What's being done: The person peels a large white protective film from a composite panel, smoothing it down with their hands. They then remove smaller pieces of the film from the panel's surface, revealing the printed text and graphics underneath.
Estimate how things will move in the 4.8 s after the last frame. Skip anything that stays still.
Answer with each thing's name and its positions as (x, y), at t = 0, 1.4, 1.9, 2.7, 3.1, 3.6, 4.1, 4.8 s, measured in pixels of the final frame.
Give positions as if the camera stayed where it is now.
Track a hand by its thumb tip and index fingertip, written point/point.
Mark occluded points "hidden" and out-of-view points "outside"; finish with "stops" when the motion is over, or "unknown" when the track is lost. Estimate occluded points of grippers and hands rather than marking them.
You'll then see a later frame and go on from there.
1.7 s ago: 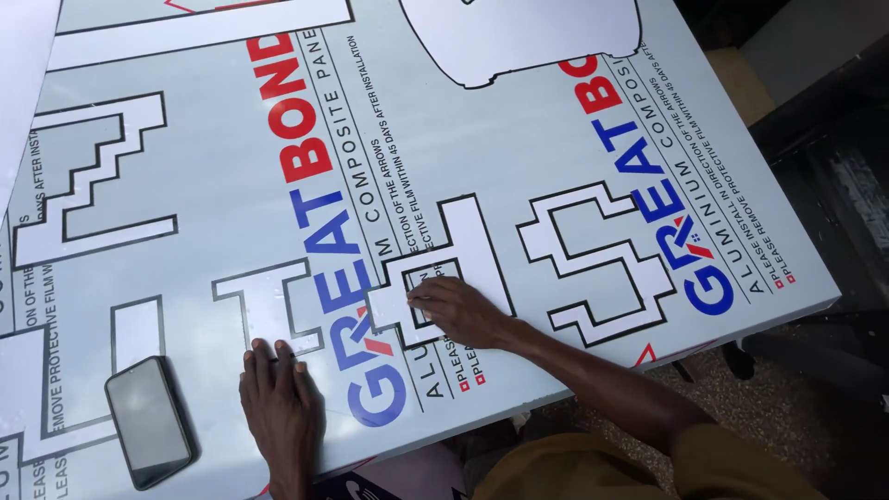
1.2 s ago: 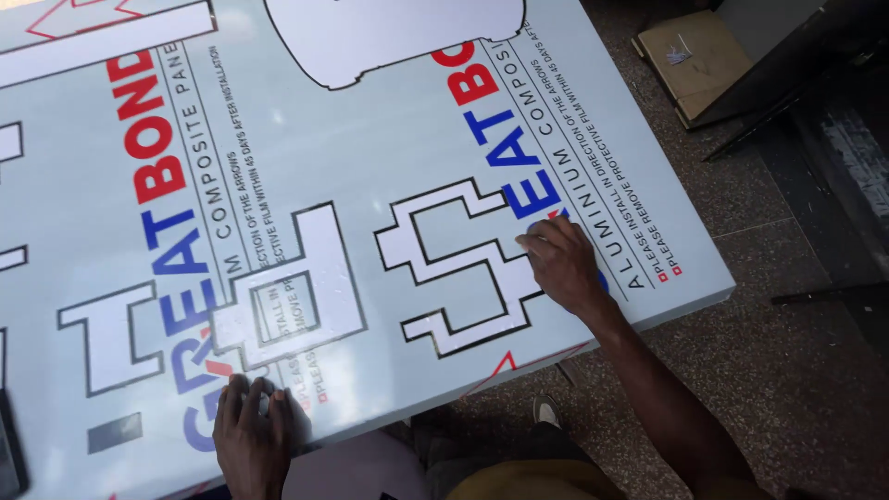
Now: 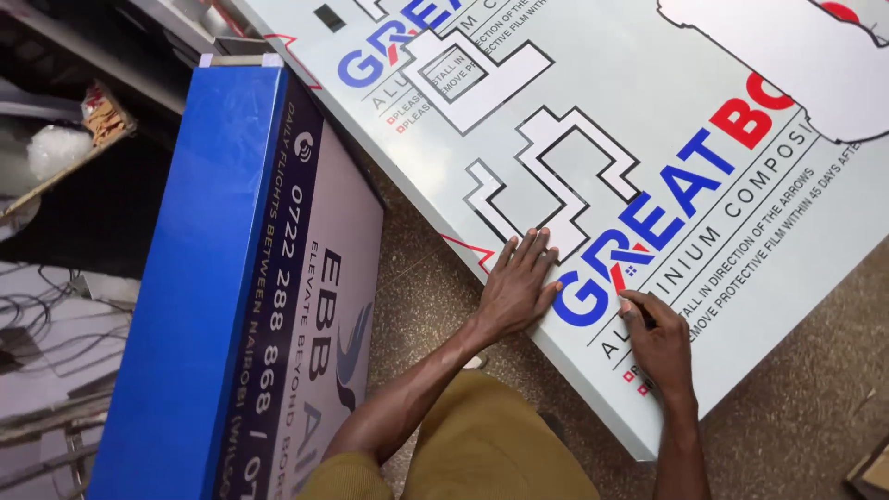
left hand: (565, 284)/(558, 250) (429, 169)/(433, 149) (351, 28)/(333, 11) (344, 13)/outside (345, 13)/outside outside outside outside
right hand: (625, 304)/(619, 291) (480, 196)/(476, 184) (425, 97)/(424, 91) outside outside outside outside (416, 2)/outside

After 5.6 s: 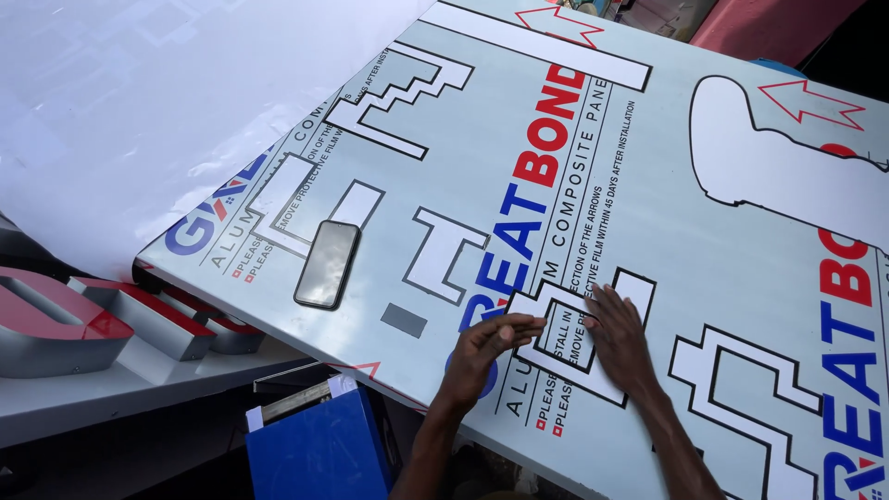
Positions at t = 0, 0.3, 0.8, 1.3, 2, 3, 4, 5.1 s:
large white film sheet: (153, 97) (153, 97) (153, 97) (153, 97) (153, 97) (153, 97) (153, 97) outside
left hand: (508, 324)/(534, 315) (626, 390)/(603, 408) outside/(882, 498) outside/(850, 466) outside (860, 139)/(839, 156) outside outside
right hand: (585, 320)/(584, 296) (703, 398)/(699, 372) outside outside outside (873, 116)/(861, 121) outside outside

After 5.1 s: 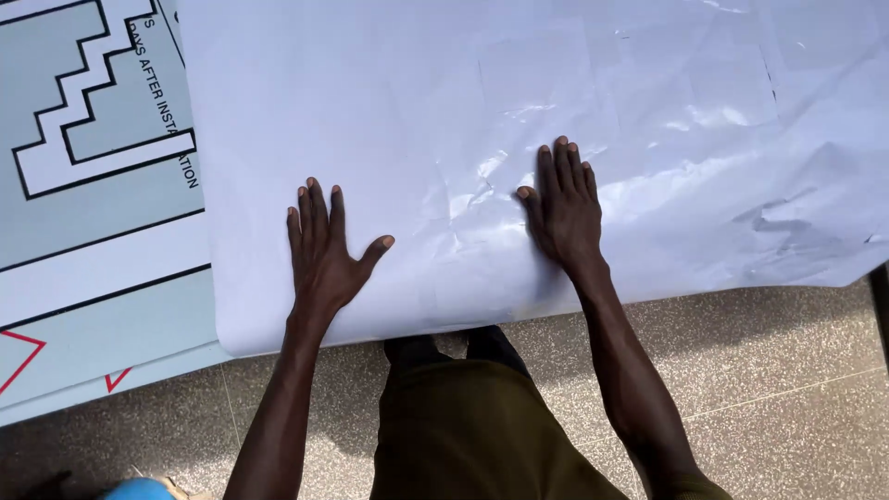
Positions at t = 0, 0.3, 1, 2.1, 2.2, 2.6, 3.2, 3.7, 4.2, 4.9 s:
large white film sheet: (528, 160) (533, 159) (555, 69) (596, 124) (601, 128) (602, 107) (745, 72) (801, 57) stops
small white film piece: hidden hidden hidden hidden hidden hidden hidden outside outside (831, 112)
left hand: (394, 236)/(338, 190) (432, 223)/(390, 183) (416, 213)/(380, 164) (474, 239)/(443, 194) (472, 238)/(442, 192) (648, 220)/(627, 170) (802, 172)/(783, 132) (804, 147)/(788, 115) (880, 134)/(848, 98) (799, 122)/(781, 138)
right hand: (518, 185)/(542, 149) (464, 252)/(476, 199) (602, 159)/(630, 117) (674, 201)/(712, 160) (668, 203)/(713, 161) (669, 204)/(694, 167) (852, 134)/outside outside outside outside

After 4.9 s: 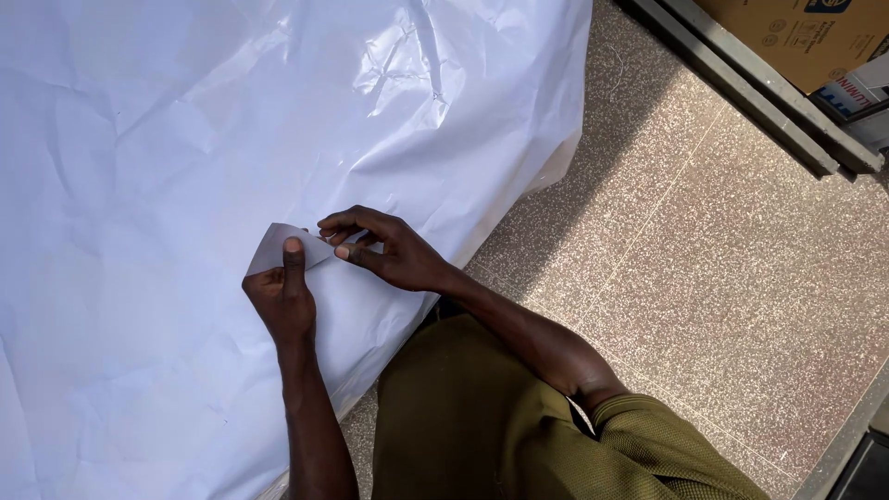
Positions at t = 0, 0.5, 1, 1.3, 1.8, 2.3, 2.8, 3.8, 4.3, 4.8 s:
large white film sheet: (250, 201) (250, 201) (326, 326) (283, 361) (194, 419) (167, 429) (140, 441) outside outside outside
small white film piece: (285, 250) (243, 353) (316, 461) outside outside outside outside outside outside outside
left hand: (292, 250)/(305, 258) (243, 338)/(264, 326) (318, 459)/(312, 438) outside outside outside outside outside outside outside
right hand: (337, 249)/(322, 225) (435, 214)/(431, 205) (383, 363)/(356, 342) (311, 439)/(265, 411) (179, 412)/(146, 365) unknown

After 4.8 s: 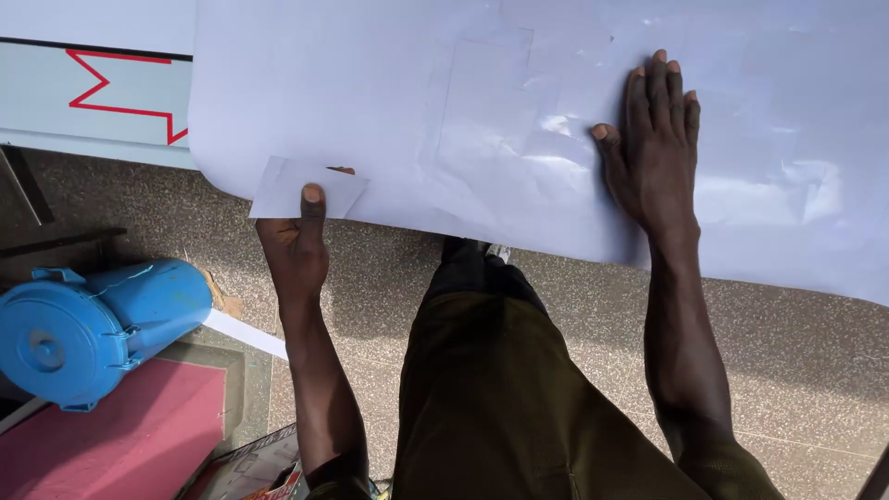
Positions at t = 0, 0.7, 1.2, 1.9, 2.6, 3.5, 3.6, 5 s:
large white film sheet: (542, 132) (407, 53) (370, 51) (522, 28) (598, 88) (694, 104) (703, 123) (662, 150)
small white film piece: (306, 190) (142, 44) (173, 41) (439, 149) outside outside outside hidden
left hand: (313, 187)/(328, 172) (141, 30)/(161, 11) (165, 29)/(218, 34) (455, 146)/(475, 118) (666, 229)/(714, 130) (720, 183)/(728, 132) (736, 189)/(736, 134) (658, 237)/(643, 210)
right hand: (589, 130)/(627, 72) (357, 151)/(384, 105) (357, 138)/(384, 96) (458, 163)/(464, 149) outside/(886, 255) outside outside (691, 241)/(715, 228)

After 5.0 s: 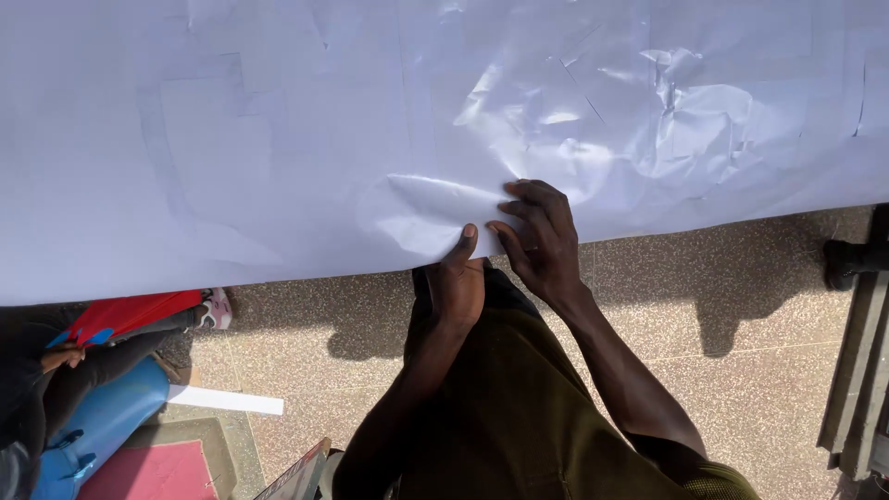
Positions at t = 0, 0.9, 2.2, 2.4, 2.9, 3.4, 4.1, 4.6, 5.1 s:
large white film sheet: (438, 139) (436, 130) (450, 125) (411, 97) (417, 69) (425, 77) outside outside outside
left hand: (469, 223)/(457, 198) (467, 223)/(460, 204) (495, 195)/(461, 175) (486, 193)/(457, 172) (484, 196)/(441, 175) (472, 203)/(447, 186) outside outside outside
right hand: (489, 222)/(503, 205) (497, 230)/(505, 232) (512, 197)/(499, 176) (505, 193)/(501, 184) (514, 182)/(499, 168) (496, 183)/(493, 181) (180, 28)/(189, 28) outside outside

